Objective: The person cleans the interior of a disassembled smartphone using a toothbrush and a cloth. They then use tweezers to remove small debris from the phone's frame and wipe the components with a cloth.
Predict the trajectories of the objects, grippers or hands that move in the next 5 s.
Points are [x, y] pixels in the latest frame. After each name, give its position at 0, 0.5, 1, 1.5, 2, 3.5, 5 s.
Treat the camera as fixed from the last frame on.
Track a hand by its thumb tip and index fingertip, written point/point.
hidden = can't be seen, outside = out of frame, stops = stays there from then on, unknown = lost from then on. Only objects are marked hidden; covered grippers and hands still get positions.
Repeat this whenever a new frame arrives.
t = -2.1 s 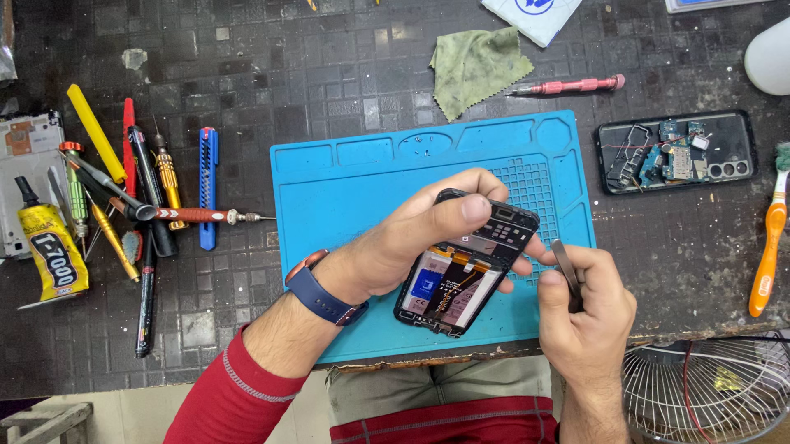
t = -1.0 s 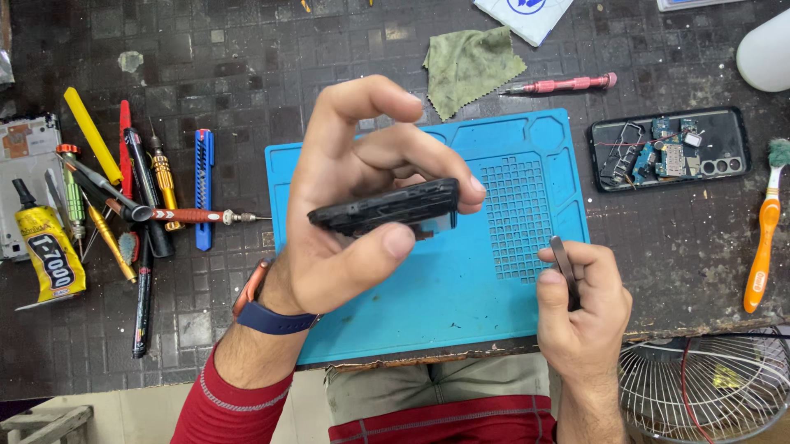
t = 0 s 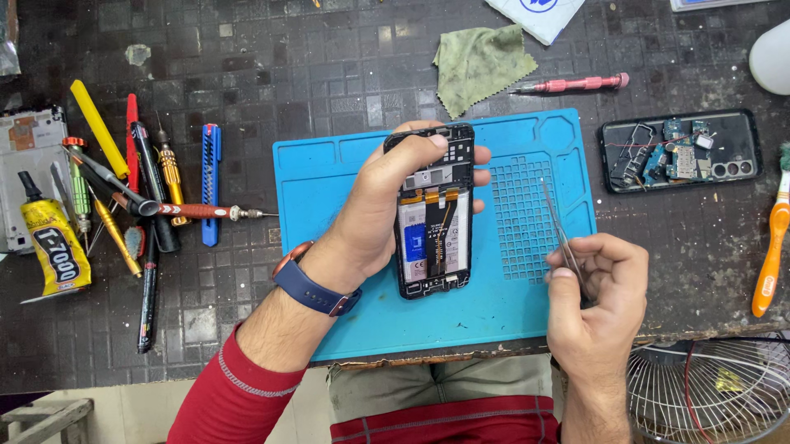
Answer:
metal tweezers: [567, 247] [572, 263] [591, 258] [587, 300] [560, 324] [550, 321] [523, 343]
left hand: [437, 137]/[462, 133] [443, 135]/[467, 140] [443, 137]/[462, 142] [445, 140]/[476, 143] [449, 145]/[475, 129] [449, 153]/[469, 132] [445, 150]/[465, 134]
right hand: [563, 265]/[585, 243] [566, 267]/[593, 266] [588, 268]/[616, 271] [586, 302]/[601, 295] [556, 331]/[575, 309] [533, 317]/[550, 303] [491, 321]/[507, 312]

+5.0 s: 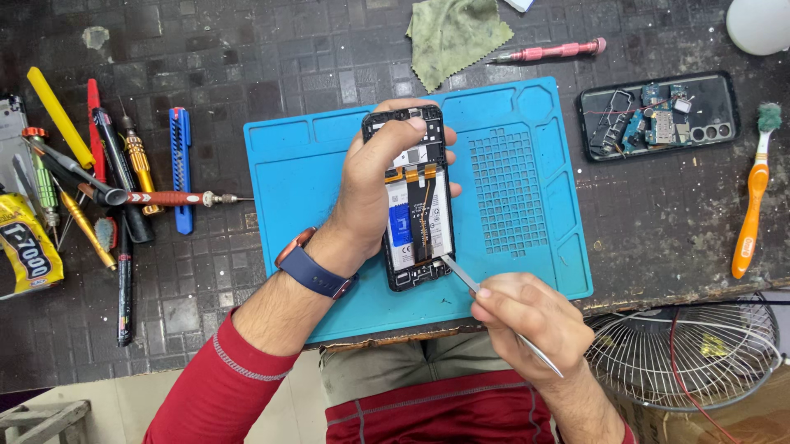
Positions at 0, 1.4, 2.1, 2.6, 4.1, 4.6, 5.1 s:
metal tweezers: [502, 316] [498, 288] [479, 325] [494, 267] [450, 327] [505, 264] [489, 307]
left hand: [414, 124]/[436, 107] [407, 119]/[425, 107] [404, 119]/[422, 106] [401, 120]/[420, 109] [399, 118]/[423, 120] [400, 120]/[417, 108] [399, 115]/[420, 116]
right hand: [471, 296]/[484, 286] [465, 279]/[470, 271] [454, 300]/[460, 291] [465, 266]/[467, 261] [434, 296]/[443, 288] [466, 265]/[471, 259] [448, 279]/[459, 273]

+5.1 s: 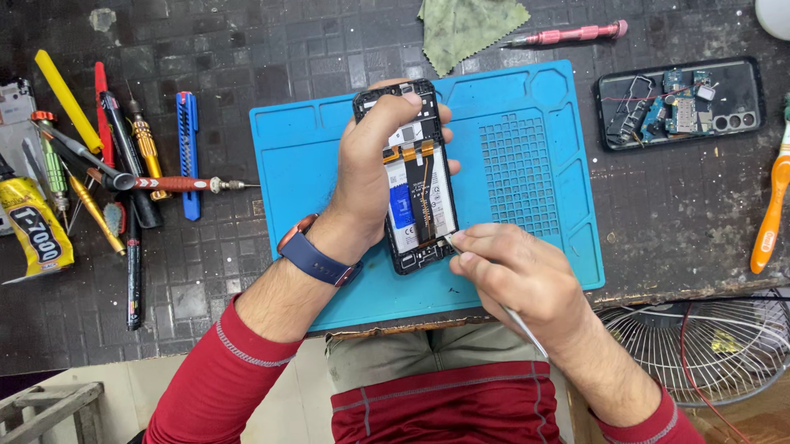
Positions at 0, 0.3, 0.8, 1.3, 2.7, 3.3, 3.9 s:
metal tweezers: [496, 296] [475, 313] [471, 311] [607, 239] [490, 285] [471, 296] [533, 249]
left hand: [407, 97]/[429, 99] [404, 96]/[426, 98] [404, 95]/[424, 100] [417, 96]/[437, 95] [420, 96]/[442, 107] [423, 98]/[441, 106] [429, 97]/[450, 101]
right hand: [455, 267]/[465, 261] [452, 273]/[462, 273] [450, 269]/[461, 274] [568, 232]/[557, 228] [453, 246]/[458, 222] [454, 250]/[453, 228] [482, 237]/[491, 224]

